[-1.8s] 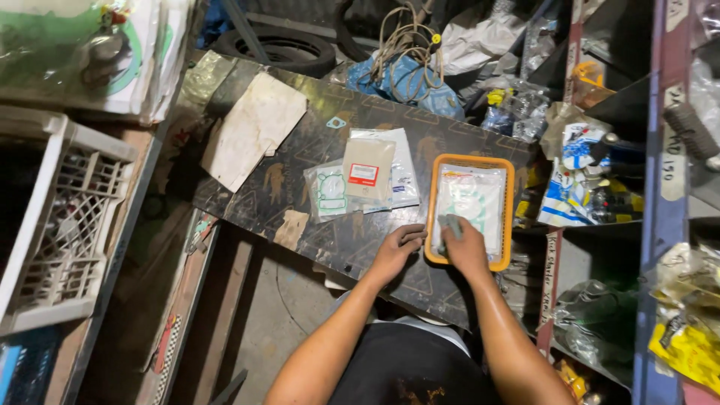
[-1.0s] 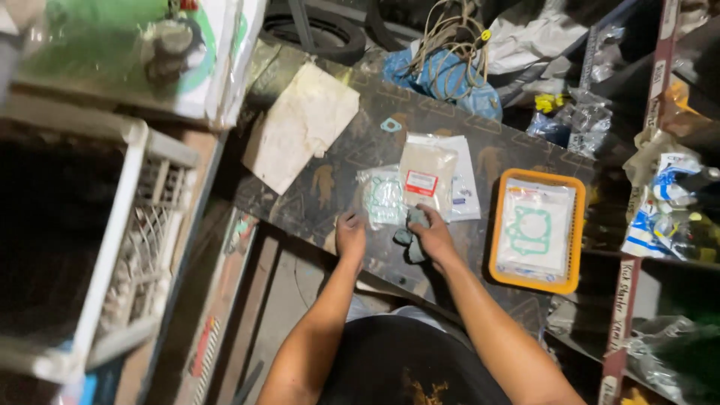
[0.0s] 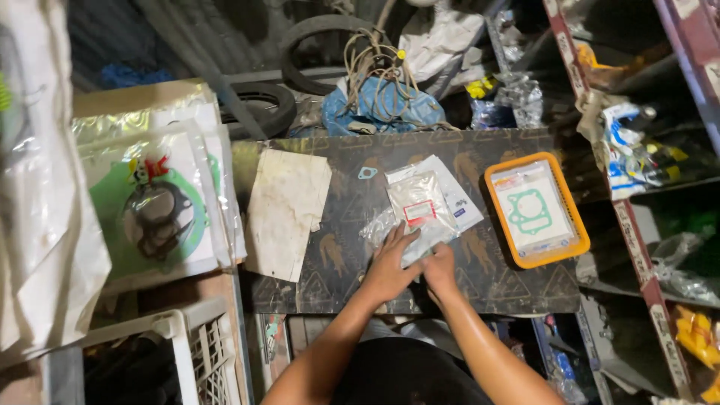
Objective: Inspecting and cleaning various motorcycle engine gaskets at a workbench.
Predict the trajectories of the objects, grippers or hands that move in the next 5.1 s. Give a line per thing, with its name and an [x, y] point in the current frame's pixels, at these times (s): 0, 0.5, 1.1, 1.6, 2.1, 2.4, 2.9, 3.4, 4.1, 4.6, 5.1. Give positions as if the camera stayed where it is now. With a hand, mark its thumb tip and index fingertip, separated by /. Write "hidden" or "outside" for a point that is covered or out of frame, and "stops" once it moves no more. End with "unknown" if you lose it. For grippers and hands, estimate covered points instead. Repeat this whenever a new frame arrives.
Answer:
grey-green wiping cloth: [430, 239] [438, 234] [493, 215] [478, 195] [466, 190] [495, 183] [451, 208] [480, 190] [467, 210] [467, 262] [467, 262]
small packet with green gasket: hidden hidden [490, 226] [476, 215] [446, 201] [474, 212] [460, 198] [438, 196] [427, 197] [460, 208] [536, 203]
left hand: [424, 263]/[418, 232] [430, 228]/[427, 209] [497, 231]/[487, 224] [473, 208]/[473, 207] [431, 183]/[432, 183] [467, 195]/[465, 208] [451, 185]/[437, 152] [410, 175]/[423, 160] [402, 174]/[415, 144] [440, 184]/[441, 174] [491, 214]/[490, 207]
right hand: [421, 249]/[421, 244] [426, 242]/[429, 216] [498, 207]/[477, 186] [499, 187]/[480, 163] [458, 239]/[446, 202] [486, 198]/[479, 176] [452, 232]/[432, 210] [466, 223]/[441, 184] [440, 249]/[439, 211] [479, 223]/[472, 217] [545, 217]/[538, 217]

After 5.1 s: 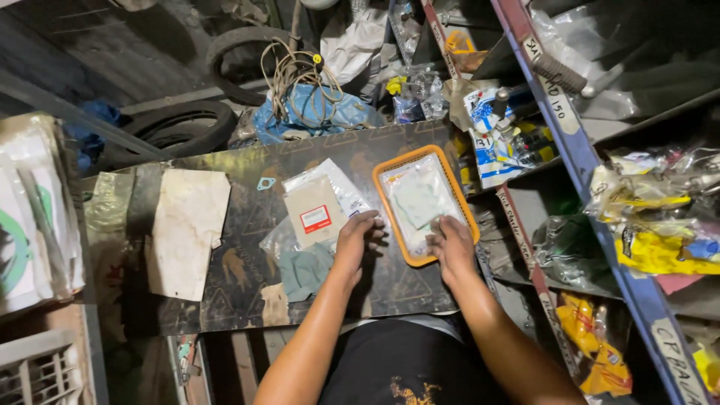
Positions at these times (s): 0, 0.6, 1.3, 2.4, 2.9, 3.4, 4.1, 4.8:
grey-green wiping cloth: [305, 270] [284, 275] [311, 232] [246, 259] [280, 249] [157, 291] [153, 380] [317, 306]
tan gasket packet with red label: [314, 211] [314, 211] [314, 211] [342, 197] [326, 214] [308, 202] [267, 243] [320, 244]
left hand: [371, 220]/[377, 212] [291, 262]/[290, 257] [298, 239]/[299, 232] [300, 218]/[324, 219] [318, 245]/[316, 221] [291, 238]/[308, 228] [224, 229]/[257, 216] [280, 236]/[305, 227]
right hand: [444, 218]/[442, 217] [322, 277]/[323, 249] [347, 241]/[359, 221] [314, 242]/[320, 226] [349, 226]/[344, 201] [270, 270]/[271, 244] [245, 256]/[240, 223] [308, 227]/[338, 213]

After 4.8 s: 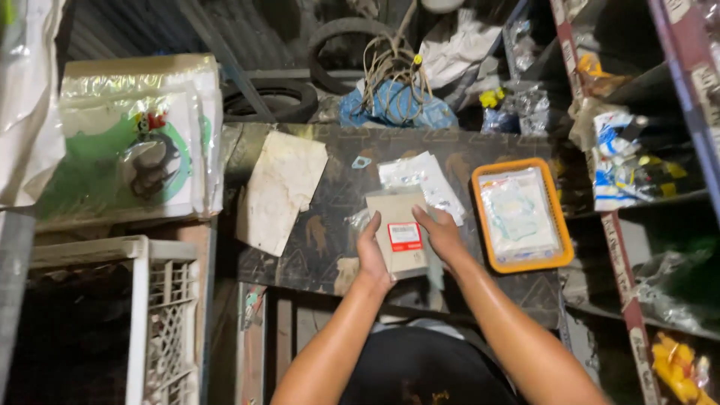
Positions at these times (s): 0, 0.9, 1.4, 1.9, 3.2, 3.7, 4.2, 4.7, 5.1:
grey-green wiping cloth: [434, 276] [467, 287] [444, 192] [460, 189] [512, 242] [546, 218] [423, 234] [415, 248] [404, 219]
tan gasket packet with red label: [401, 232] [472, 215] [479, 215] [493, 235] [471, 211] [518, 201] [510, 204] stops
clear gasket packet with blue print: [401, 178] [401, 178] [401, 178] [401, 178] [401, 178] [401, 178] [398, 213] [395, 217] [384, 198]
left hand: [375, 213]/[393, 211] [500, 220]/[448, 197] [496, 211]/[470, 197] [506, 208]/[481, 195] [449, 196]/[430, 187] [469, 233]/[469, 212] [381, 227]/[362, 224] [399, 218]/[385, 216] [393, 204]/[394, 204]
right hand: [401, 210]/[422, 207] [446, 250]/[433, 246] [469, 230]/[449, 231] [480, 228]/[453, 234] [501, 229]/[498, 240] [530, 229]/[546, 209] [413, 229]/[424, 211] [411, 232]/[414, 226] [394, 226]/[401, 202]

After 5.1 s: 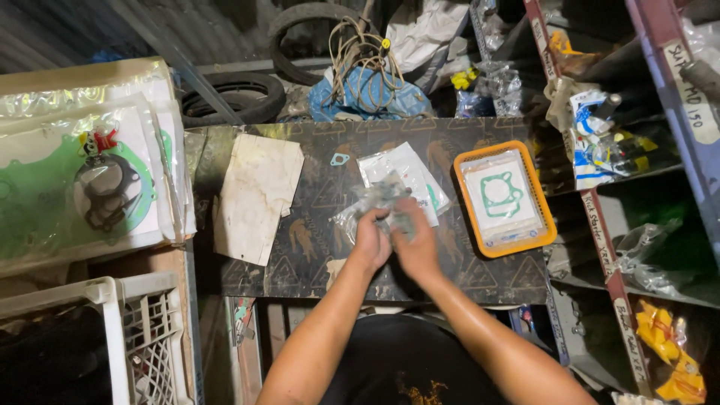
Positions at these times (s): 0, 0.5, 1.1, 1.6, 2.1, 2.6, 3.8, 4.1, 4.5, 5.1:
grey-green wiping cloth: [402, 222] [382, 210] [384, 190] [371, 210] [363, 171] [410, 201] [406, 184] [428, 172] [419, 199] [419, 226]
clear gasket packet with blue print: [379, 202] [381, 199] [382, 199] [356, 200] [381, 213] [398, 220] [397, 213] [421, 215] [423, 191] [491, 200]
left hand: [388, 205]/[388, 203] [367, 178]/[379, 167] [383, 194]/[379, 177] [348, 176]/[346, 149] [353, 181]/[365, 166] [382, 176]/[386, 201] [380, 165]/[390, 160] [408, 187]/[412, 180] [399, 183]/[395, 165] [476, 199]/[440, 191]
right hand: [393, 230]/[398, 205] [388, 247]/[365, 206] [391, 217]/[374, 203] [389, 251]/[357, 209] [396, 201]/[366, 171] [393, 204]/[398, 187] [415, 239]/[390, 210] [426, 240]/[416, 207] [418, 234]/[414, 216] [496, 220]/[495, 213]

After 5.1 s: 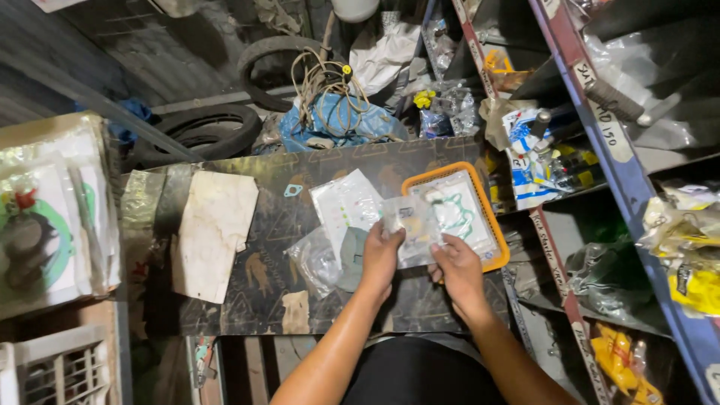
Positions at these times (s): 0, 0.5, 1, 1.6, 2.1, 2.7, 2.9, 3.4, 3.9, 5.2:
grey-green wiping cloth: [353, 256] [353, 256] [344, 251] [335, 263] [323, 231] [310, 267] [323, 210] [331, 266] [345, 219] [280, 187]
clear gasket packet with blue print: [412, 231] [448, 217] [438, 213] stops
white gasket packet with blue logo: [343, 208] [343, 208] [343, 208] [312, 214] [307, 222] [294, 215] [322, 233] [305, 204] [297, 219] [247, 215]
left hand: [406, 228]/[379, 219] [420, 242]/[412, 230] [338, 257]/[330, 246] [341, 254]/[348, 249] [332, 229]/[358, 226] [323, 217]/[340, 211] [352, 233]/[369, 230] [339, 208]/[359, 207] [335, 212]/[357, 206] [291, 204]/[329, 197]
right hand: [436, 246]/[440, 237] [472, 242]/[487, 233] [361, 278]/[361, 245] [362, 264]/[362, 253] [351, 255]/[345, 226] [335, 255]/[329, 228] [356, 238]/[353, 201] [357, 238]/[353, 212] [357, 231]/[348, 199] [314, 210]/[314, 180]

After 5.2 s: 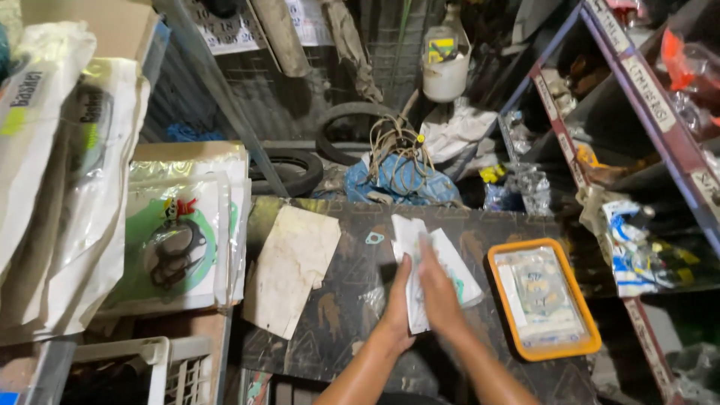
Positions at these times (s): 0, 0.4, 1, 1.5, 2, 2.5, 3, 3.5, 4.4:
grey-green wiping cloth: [423, 247] [420, 257] [432, 286] [482, 274] [455, 304] [454, 343] [430, 333] [479, 329] [451, 325]
white gasket packet with blue logo: [413, 273] [412, 290] [418, 276] [479, 321] [447, 310] [434, 308] [418, 307] [439, 320] [429, 318]
left hand: [406, 261]/[435, 260] [410, 269]/[429, 268] [421, 275]/[423, 256] [499, 318]/[475, 290] [457, 304]/[462, 291] [440, 308]/[453, 297] [415, 324]/[436, 311] [434, 326]/[414, 308] [421, 298]/[443, 290]
right hand: [423, 271]/[423, 240] [421, 278]/[425, 248] [432, 314]/[423, 285] [485, 297]/[481, 250] [448, 306]/[447, 270] [456, 330]/[449, 293] [423, 359]/[419, 313] [474, 307]/[467, 304] [468, 385]/[438, 303]

